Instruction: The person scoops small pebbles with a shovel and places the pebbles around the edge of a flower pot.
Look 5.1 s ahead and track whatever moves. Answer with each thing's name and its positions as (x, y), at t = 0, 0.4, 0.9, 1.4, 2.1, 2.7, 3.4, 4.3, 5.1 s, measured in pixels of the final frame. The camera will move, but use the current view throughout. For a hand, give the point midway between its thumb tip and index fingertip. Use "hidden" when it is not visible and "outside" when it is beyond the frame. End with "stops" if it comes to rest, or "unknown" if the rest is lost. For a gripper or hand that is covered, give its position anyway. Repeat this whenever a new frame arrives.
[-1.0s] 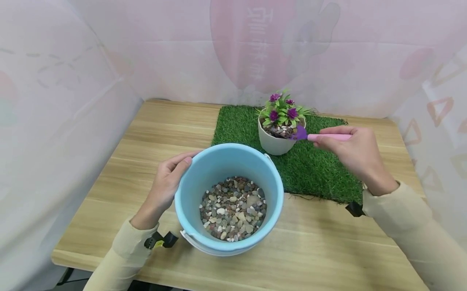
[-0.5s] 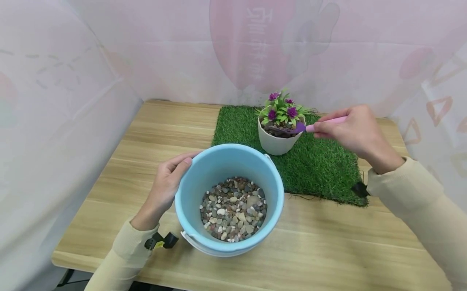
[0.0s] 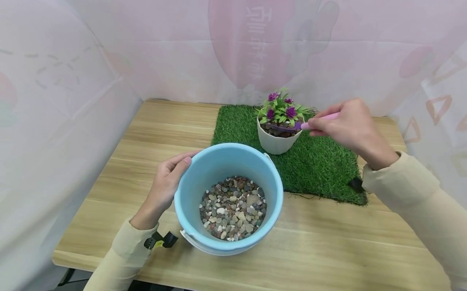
purple shovel with pink handle: (299, 126) (293, 130) (289, 128) (287, 126) (290, 123) (293, 129) (316, 140) (361, 149) (388, 161)
right hand: (300, 125) (295, 129) (292, 124) (289, 121) (294, 118) (300, 125) (324, 142) (366, 153) (391, 164)

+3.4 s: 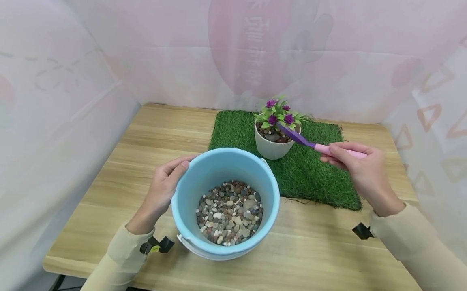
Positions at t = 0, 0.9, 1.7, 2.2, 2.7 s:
purple shovel with pink handle: (313, 145) (356, 155) (381, 167) (384, 177) (377, 185)
right hand: (321, 147) (360, 159) (384, 170) (385, 179) (375, 188)

